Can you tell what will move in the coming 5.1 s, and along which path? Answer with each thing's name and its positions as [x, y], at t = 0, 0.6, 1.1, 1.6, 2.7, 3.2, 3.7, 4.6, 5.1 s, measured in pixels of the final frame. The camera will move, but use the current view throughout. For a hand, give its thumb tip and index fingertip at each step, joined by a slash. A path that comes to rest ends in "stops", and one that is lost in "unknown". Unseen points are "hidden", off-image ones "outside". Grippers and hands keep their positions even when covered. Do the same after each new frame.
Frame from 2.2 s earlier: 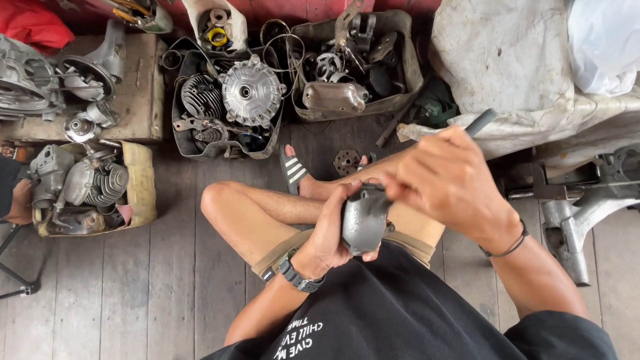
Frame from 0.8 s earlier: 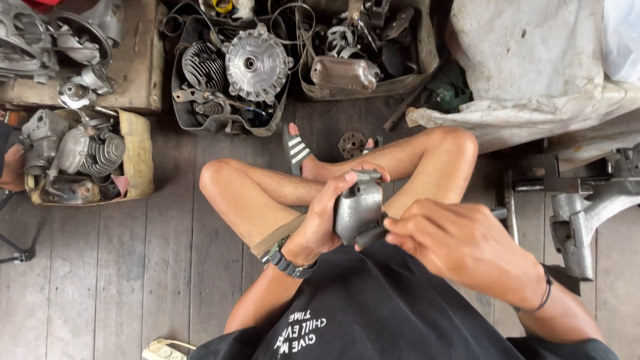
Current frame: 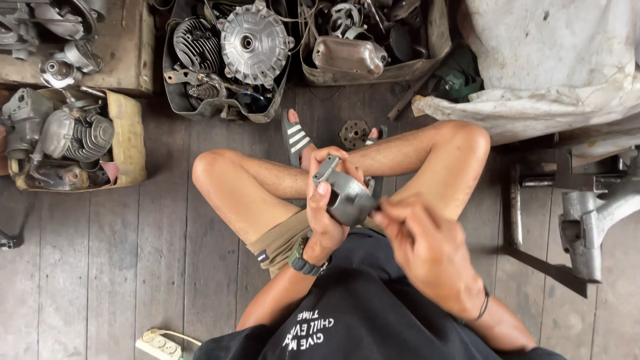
rounded gray metal engine cover: [345, 195] [344, 194] [341, 194] [343, 195] [347, 199] [351, 203] stops
dark gray wire brush: [405, 223] [405, 220] [405, 222] [403, 236] [411, 224] [410, 236] [405, 244] [414, 240] [415, 239]
left hand: [324, 183]/[344, 156] [315, 180]/[335, 155] [308, 177]/[329, 151] [310, 178]/[336, 154] [326, 188]/[344, 161] [334, 195]/[351, 166] [332, 196]/[352, 169] [344, 206]/[357, 175] [348, 208]/[357, 176]
right hand: [381, 217]/[387, 209] [384, 211]/[389, 203] [379, 209]/[380, 207] [380, 224]/[387, 221] [387, 213]/[393, 208] [384, 227]/[392, 222] [381, 237]/[389, 229] [388, 231]/[393, 222] [391, 230]/[399, 222]

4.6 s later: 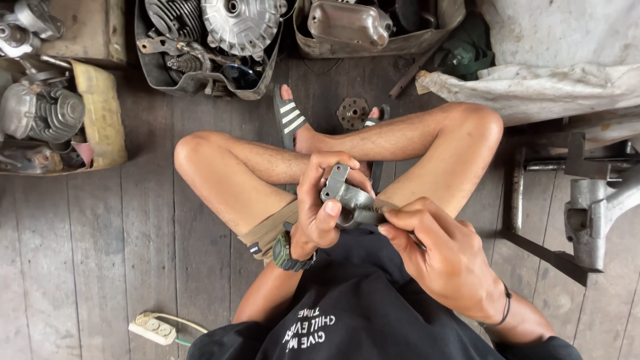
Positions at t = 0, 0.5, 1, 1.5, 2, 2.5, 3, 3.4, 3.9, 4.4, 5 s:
rounded gray metal engine cover: [348, 201] [347, 201] [347, 201] [345, 202] [343, 202] [340, 203] [342, 202] [337, 199] [335, 198] [333, 198] [339, 198]
dark gray wire brush: [414, 235] [414, 233] [421, 220] [413, 237] [414, 229] [413, 229] [406, 238] [404, 233] [404, 229] [410, 220] [408, 227]
left hand: [338, 200]/[352, 164] [343, 202]/[353, 166] [351, 211]/[354, 169] [348, 216]/[354, 172] [346, 215]/[353, 174] [339, 215]/[344, 172] [334, 212]/[343, 170] [327, 210]/[337, 168] [325, 205]/[335, 165] [329, 207]/[336, 166] [335, 208]/[343, 168]
right hand: [386, 225]/[392, 216] [388, 224]/[398, 215] [398, 211]/[403, 204] [389, 231]/[392, 220] [393, 222]/[398, 214] [390, 221]/[395, 213] [383, 233]/[390, 224] [382, 226]/[386, 218] [379, 222]/[387, 215] [385, 213]/[392, 203] [381, 222]/[389, 214]

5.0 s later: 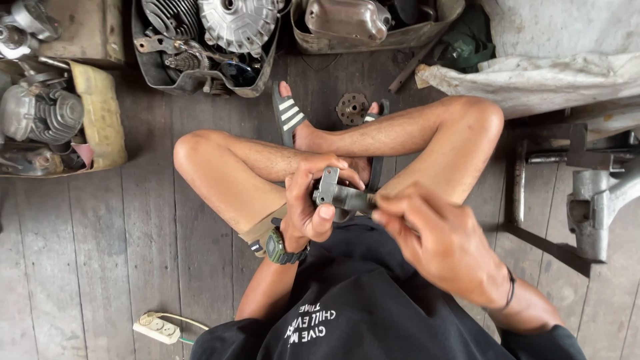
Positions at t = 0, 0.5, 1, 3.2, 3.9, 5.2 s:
rounded gray metal engine cover: [337, 195] [339, 197] [339, 200] [329, 164] [331, 161] [332, 158]
dark gray wire brush: [407, 223] [411, 213] [394, 237] [453, 233] hidden hidden
left hand: [333, 205]/[340, 165] [339, 211]/[344, 167] [334, 205]/[343, 165] [294, 139]/[328, 122] [295, 135]/[330, 122] [286, 131]/[326, 111]
right hand: [379, 219]/[387, 211] [386, 206]/[393, 195] [374, 224]/[377, 214] [481, 209]/[489, 205] unknown

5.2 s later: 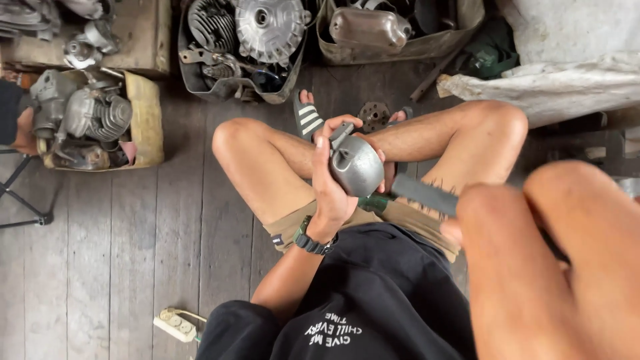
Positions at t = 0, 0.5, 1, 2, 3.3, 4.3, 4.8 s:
rounded gray metal engine cover: [356, 164] [354, 171] [382, 191] [477, 118] [433, 93] [434, 115] [441, 114]
dark gray wire brush: hidden [606, 270] [615, 227] outside [555, 40] [555, 27] [576, 20]
left hand: [314, 138]/[351, 121] [317, 143]/[353, 129] [341, 160]/[387, 145] [495, 167]/[506, 81] [444, 137]/[454, 65] [446, 131]/[457, 98] [450, 139]/[464, 100]

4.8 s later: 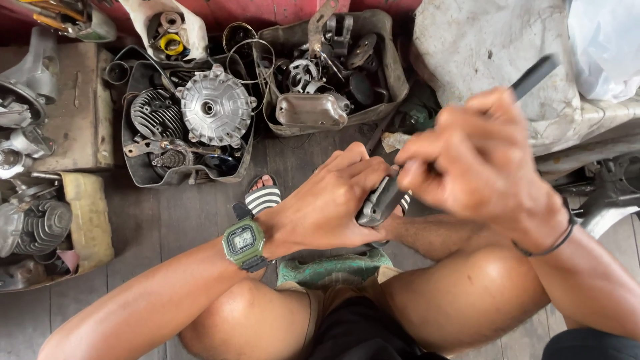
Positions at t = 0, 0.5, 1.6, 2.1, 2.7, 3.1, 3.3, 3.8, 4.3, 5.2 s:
rounded gray metal engine cover: [375, 203] [371, 196] [363, 192] [362, 193] [361, 191] [362, 194] [364, 188] [367, 189] [361, 190] [359, 195]
dark gray wire brush: [455, 142] [464, 144] [447, 183] [444, 200] [441, 192] [428, 218] [429, 212] [429, 214] [436, 205] [433, 207]
left hand: [386, 223]/[391, 192] [387, 219]/[385, 184] [374, 213]/[369, 181] [376, 215]/[371, 181] [377, 213]/[371, 181] [371, 214]/[373, 183] [379, 214]/[375, 181] [381, 216]/[379, 179] [380, 214]/[376, 182] [367, 219]/[374, 184]
right hand: [395, 170]/[402, 171] [415, 131]/[425, 129] [392, 198]/[407, 196] [395, 202]/[401, 186] [389, 206]/[399, 205] [386, 224]/[392, 208] [383, 222]/[392, 207] [382, 224]/[389, 206] [390, 219]/[392, 200] [388, 215]/[388, 201]

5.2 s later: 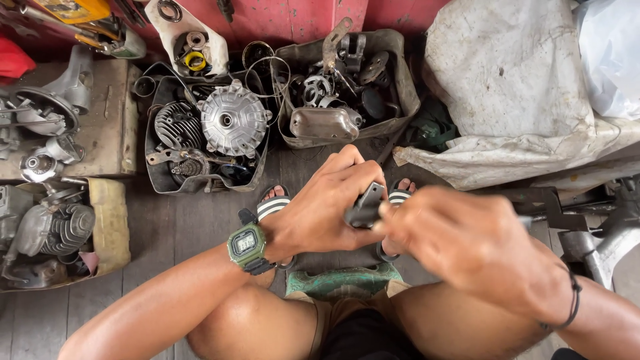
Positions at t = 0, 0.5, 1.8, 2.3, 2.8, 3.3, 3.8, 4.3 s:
rounded gray metal engine cover: [366, 205] [366, 203] [366, 202] [365, 200] [364, 199] [376, 198] stops
left hand: [374, 229]/[381, 195] [380, 227]/[376, 195] [379, 222]/[375, 193] [378, 225]/[375, 193] [381, 221]/[376, 189] [389, 232]/[387, 194] [391, 226]/[390, 193] [385, 227]/[385, 190]
right hand: [394, 226]/[393, 212] [392, 221]/[395, 211] [393, 224]/[393, 214] [395, 231]/[397, 215] [399, 229]/[403, 217] [392, 233]/[400, 217] [396, 230]/[399, 220] [404, 230]/[407, 218]

